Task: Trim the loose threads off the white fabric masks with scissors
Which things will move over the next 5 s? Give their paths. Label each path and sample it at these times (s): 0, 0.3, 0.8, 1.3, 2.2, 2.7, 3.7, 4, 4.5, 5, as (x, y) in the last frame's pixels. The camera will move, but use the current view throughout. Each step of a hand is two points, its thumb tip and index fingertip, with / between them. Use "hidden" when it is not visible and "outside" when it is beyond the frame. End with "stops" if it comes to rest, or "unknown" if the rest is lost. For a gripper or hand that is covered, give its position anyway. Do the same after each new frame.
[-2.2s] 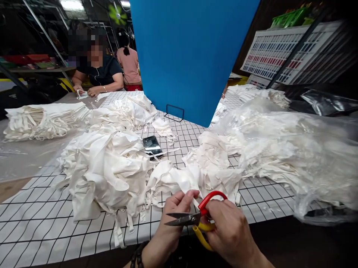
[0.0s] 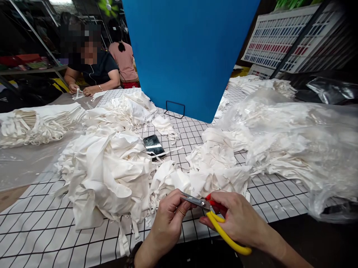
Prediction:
red and yellow scissors: (208, 208) (207, 208) (234, 183) (220, 160) (326, 255) (267, 243) (253, 199) (240, 199) (236, 200) (235, 201)
white fabric mask: (172, 182) (172, 181) (145, 179) (111, 175) stops
white fabric mask: hidden hidden hidden hidden (219, 153) (217, 161) (221, 166) (222, 165) (218, 165) (218, 165)
right hand: (201, 222)/(215, 215) (200, 223)/(212, 214) (224, 185)/(229, 185) (216, 163)/(216, 158) (322, 267)/(291, 259) (257, 267)/(251, 253) (235, 199)/(240, 194) (234, 212)/(241, 200) (229, 209)/(241, 207) (232, 208)/(246, 212)

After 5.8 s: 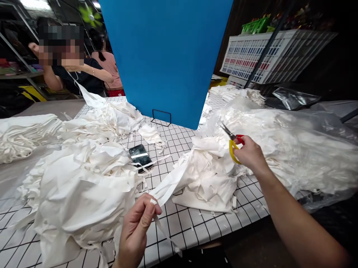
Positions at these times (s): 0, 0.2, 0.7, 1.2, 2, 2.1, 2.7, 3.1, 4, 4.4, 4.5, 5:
red and yellow scissors: (233, 141) (202, 157) (201, 156) (199, 227) (189, 200) (190, 200) (198, 209) (198, 211) (211, 203) (234, 172) (225, 175) (221, 174)
white fabric mask: (180, 173) (174, 178) (165, 183) (167, 188) (166, 187) (165, 187) (168, 186) (167, 185) (171, 187) (168, 175) (158, 172) (94, 180)
left hand: (152, 204)/(158, 218) (144, 205)/(149, 220) (148, 203)/(144, 196) (187, 197)/(192, 197) unknown
right hand: (234, 148)/(236, 141) (201, 163)/(198, 159) (201, 161)/(203, 160) (202, 230)/(205, 233) (179, 200)/(184, 196) (180, 201)/(184, 196) (192, 226)/(200, 210) (193, 228)/(200, 216) (203, 213)/(213, 211) (224, 177)/(228, 171) (217, 182)/(220, 174) (213, 182)/(217, 177)

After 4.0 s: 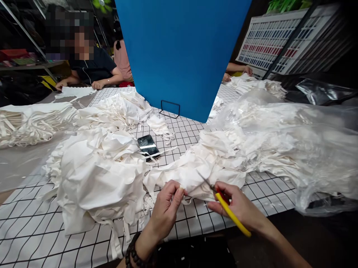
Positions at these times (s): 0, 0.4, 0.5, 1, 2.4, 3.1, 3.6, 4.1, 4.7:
red and yellow scissors: (217, 194) (243, 166) (233, 168) (229, 168) (232, 192) (227, 209) (221, 210) (222, 212) (222, 213)
white fabric mask: (178, 175) (172, 162) (162, 158) (96, 161) stops
left hand: (183, 191)/(186, 195) (165, 162)/(160, 162) (149, 151)/(142, 149) (175, 177)/(175, 170) (215, 207)/(218, 215) (205, 199)/(209, 206) (207, 204)/(212, 211) (206, 204)/(211, 213) (205, 204)/(209, 215)
right hand: (208, 203)/(218, 202) (231, 170)/(236, 166) (224, 175)/(227, 167) (220, 175)/(223, 170) (217, 196)/(219, 188) (222, 227)/(229, 211) (215, 225)/(227, 215) (216, 224)/(231, 220) (217, 224)/(235, 224)

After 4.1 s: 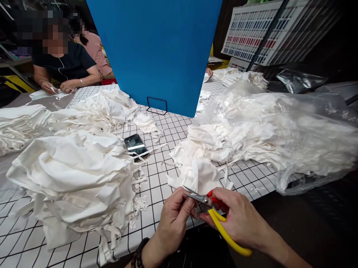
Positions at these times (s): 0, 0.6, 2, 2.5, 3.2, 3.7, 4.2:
red and yellow scissors: (209, 204) (210, 205) (244, 157) (205, 177) (194, 188) (207, 198) (200, 206)
white fabric mask: (198, 176) (198, 176) (201, 176) (184, 178) (185, 182) (191, 177) (191, 177)
left hand: (193, 199)/(198, 207) (192, 199)/(196, 208) (177, 197)/(173, 200) (173, 185)/(173, 194) (181, 202)/(187, 203) (182, 197)/(189, 203) (182, 202)/(188, 214)
right hand: (204, 216)/(218, 211) (205, 215)/(222, 214) (222, 163)/(228, 166) (195, 184)/(197, 171) (184, 191)/(187, 185) (201, 214)/(206, 199) (197, 220)/(206, 207)

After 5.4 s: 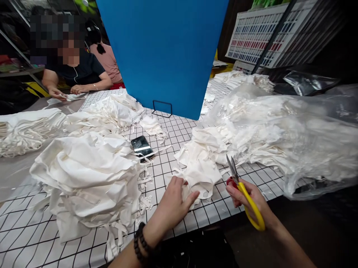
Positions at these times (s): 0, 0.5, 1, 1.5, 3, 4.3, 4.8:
red and yellow scissors: (239, 184) (229, 168) (209, 159) (210, 167) (197, 199) (207, 193) (212, 204)
white fabric mask: (200, 177) (201, 176) (141, 187) (83, 172) stops
left hand: (197, 191)/(190, 186) (191, 182)/(191, 179) (115, 185)/(113, 184) unknown
right hand: (225, 187)/(230, 192) (223, 170)/(226, 166) (206, 163)/(206, 158) (201, 170)/(205, 166) (197, 208)/(197, 200) (198, 201)/(202, 192) (213, 218)/(216, 207)

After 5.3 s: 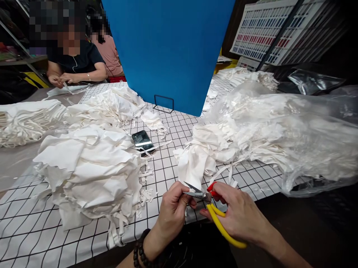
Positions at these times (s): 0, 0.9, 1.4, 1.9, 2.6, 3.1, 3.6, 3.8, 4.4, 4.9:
red and yellow scissors: (209, 199) (211, 203) (189, 151) (178, 160) (180, 179) (196, 226) (196, 183) (193, 179) (187, 188) (191, 183)
white fabric mask: (191, 167) (190, 167) (183, 181) (166, 195) (162, 183) (165, 181) (161, 183) stops
left hand: (190, 191)/(195, 201) (190, 192)/(193, 202) (176, 209)/(179, 221) (128, 205)/(126, 223) (158, 194)/(162, 196) (181, 184)/(180, 195) (175, 196)/(178, 198) (176, 200)/(179, 206) (173, 193)/(175, 202) (170, 193)/(176, 199)
right hand: (209, 208)/(214, 201) (206, 210)/(219, 209) (188, 157)/(187, 152) (178, 168)/(178, 163) (182, 180)/(181, 180) (197, 213)/(192, 217) (183, 194)/(189, 187) (177, 183)/(183, 179) (174, 194)/(178, 187) (178, 193)/(186, 188)

